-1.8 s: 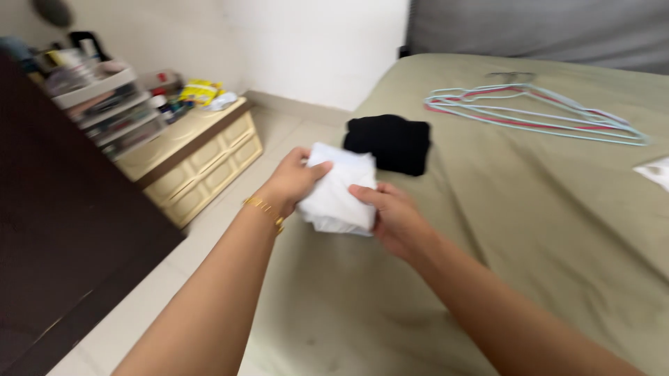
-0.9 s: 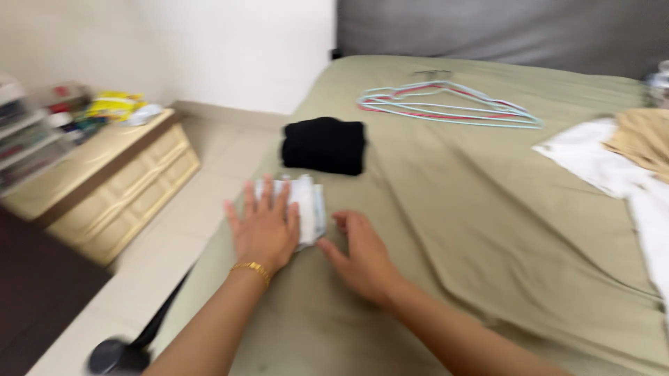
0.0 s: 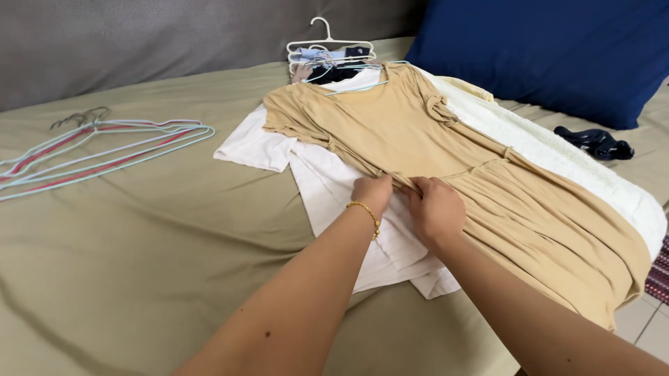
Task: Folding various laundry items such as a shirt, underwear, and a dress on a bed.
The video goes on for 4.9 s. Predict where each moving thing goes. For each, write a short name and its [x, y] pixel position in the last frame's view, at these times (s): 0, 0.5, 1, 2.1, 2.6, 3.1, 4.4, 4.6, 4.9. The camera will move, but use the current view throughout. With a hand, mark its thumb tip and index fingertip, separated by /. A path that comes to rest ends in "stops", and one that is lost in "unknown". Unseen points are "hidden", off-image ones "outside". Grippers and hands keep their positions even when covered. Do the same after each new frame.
tan dress: [476, 178] [453, 252] [269, 334] [262, 345] [265, 339] [271, 335] [263, 306] stops
light blue wire hanger: [355, 84] [355, 125] [257, 225] [245, 216] [238, 198] [240, 211] [109, 168] [105, 135] [107, 148]
left hand: [391, 175]/[372, 183] [300, 187]/[301, 188] [93, 324]/[75, 335] [164, 178]/[154, 177] [163, 190]/[155, 186] [96, 201]/[92, 198] [40, 199]/[46, 195] [52, 173]/[49, 171] [54, 165]/[58, 164]
right hand: [409, 195]/[415, 182] [344, 279]/[356, 292] outside [296, 197]/[305, 197] [293, 169]/[304, 170] [330, 178]/[336, 177] [231, 150]/[222, 151] [211, 118]/[207, 121] [214, 132]/[212, 133]

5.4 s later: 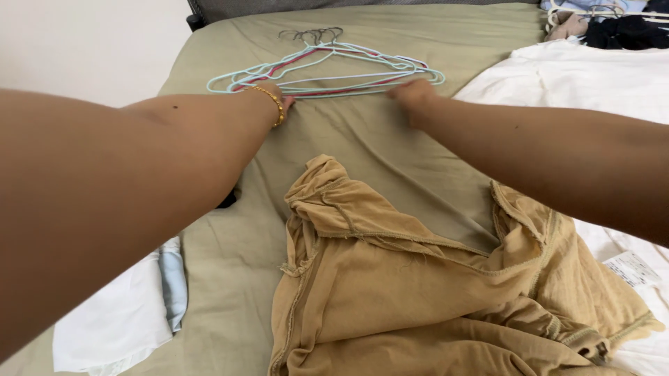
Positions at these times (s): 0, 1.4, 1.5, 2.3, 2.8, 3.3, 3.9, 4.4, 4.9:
tan dress: [439, 292] [427, 303] [420, 310] [475, 285] [450, 293] [422, 263] [390, 243] [383, 252] [383, 257]
light blue wire hanger: [322, 72] [335, 104] stops
left hand: [284, 86]/[287, 90] [300, 264]/[274, 255] [320, 285]/[271, 268] [363, 192]/[339, 189] [470, 322]/[422, 287] [382, 238]/[360, 220] outside/[414, 341] [404, 259]/[369, 259] [434, 263]/[410, 259]
right hand: [397, 87]/[405, 86] [548, 246]/[571, 215] [540, 293]/[565, 285] [533, 143]/[519, 156] [464, 315]/[463, 299] [404, 169]/[416, 157] [419, 264]/[411, 255] [493, 223]/[462, 224] [479, 203]/[456, 193]

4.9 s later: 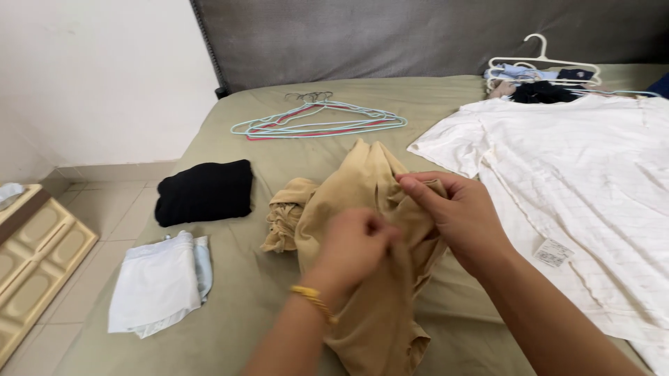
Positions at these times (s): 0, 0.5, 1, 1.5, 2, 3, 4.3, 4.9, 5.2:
tan dress: [366, 245] [362, 243] [371, 242] [369, 236] [384, 245] [381, 235] [385, 253] [391, 269] [383, 239]
left hand: [396, 230]/[381, 232] [414, 239]/[397, 237] [365, 212]/[355, 211] [359, 215]/[335, 203] [369, 232]/[360, 216] [345, 165]/[357, 172] [277, 195]/[275, 194] [360, 209]/[343, 215] [258, 166]/[272, 157]
right hand: [417, 180]/[407, 180] [435, 165]/[430, 189] [421, 185]/[428, 190] [381, 231]/[391, 194] [432, 238]/[434, 208] [404, 206]/[404, 194] [460, 187]/[429, 194] [533, 163]/[490, 172] [609, 190]/[574, 192]

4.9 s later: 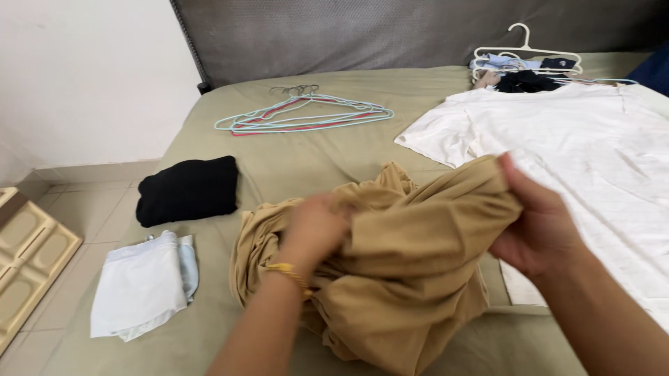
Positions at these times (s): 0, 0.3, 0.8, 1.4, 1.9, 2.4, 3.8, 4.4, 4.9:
tan dress: [376, 266] [368, 236] [364, 260] [371, 250] [373, 260] [369, 249] [365, 264] [382, 255] [388, 254]
left hand: [346, 207]/[330, 213] [241, 165]/[256, 155] [346, 211]/[324, 208] [231, 182]/[227, 194] [363, 208]/[344, 193] [217, 191]/[203, 200] [358, 192]/[346, 178] [437, 244]/[419, 211] [423, 184]/[431, 199]
right hand: [513, 156]/[472, 166] [587, 182]/[554, 184] [382, 209]/[385, 209] [521, 166]/[519, 177] [401, 211]/[404, 202] [524, 185]/[534, 191] [410, 201]/[407, 171] [445, 171]/[424, 144] [439, 147]/[435, 157]

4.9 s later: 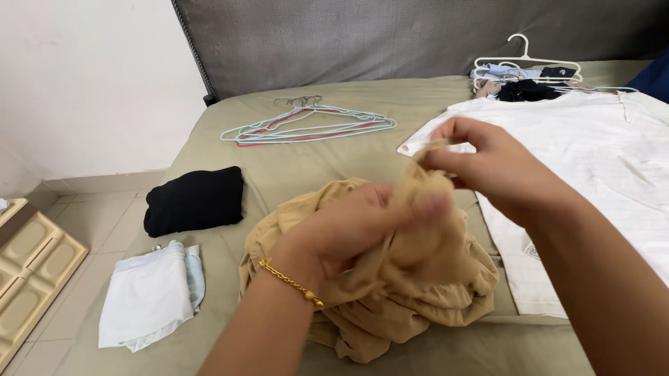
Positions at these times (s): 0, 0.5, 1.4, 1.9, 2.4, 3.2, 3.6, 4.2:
tan dress: [387, 261] [406, 244] [400, 241] [406, 226] [400, 242] [370, 269] [356, 239] [360, 232]
left hand: [419, 193]/[428, 207] [355, 162]/[354, 170] [408, 143]/[379, 135] [297, 126]/[339, 107] [279, 130]/[313, 130] [334, 216]/[336, 224] [298, 210]/[292, 225] [276, 226]/[316, 234]
right hand: [434, 156]/[431, 165] [554, 135]/[526, 146] [435, 76]/[424, 78] [421, 127]/[410, 127] [426, 162]/[429, 172] [446, 225]/[447, 217] [403, 209]/[419, 193] [392, 283]/[379, 233]

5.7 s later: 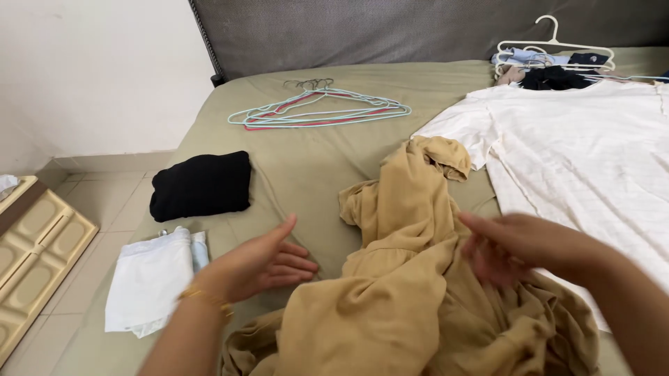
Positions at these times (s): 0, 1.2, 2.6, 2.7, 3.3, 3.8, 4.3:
tan dress: [413, 292] [391, 264] [391, 226] [385, 242] [384, 230] [387, 226] [394, 228]
left hand: [300, 230]/[321, 255] [292, 196]/[315, 211] [191, 161]/[232, 163] [248, 206]/[275, 209] [261, 220]/[313, 225] [351, 235]/[308, 219] [336, 265]/[303, 239]
right hand: [456, 231]/[463, 275] [483, 171]/[478, 214] [587, 120]/[545, 136] [519, 172]/[492, 192] [481, 202]/[454, 224] [437, 257]/[471, 218] [462, 291]/[464, 255]

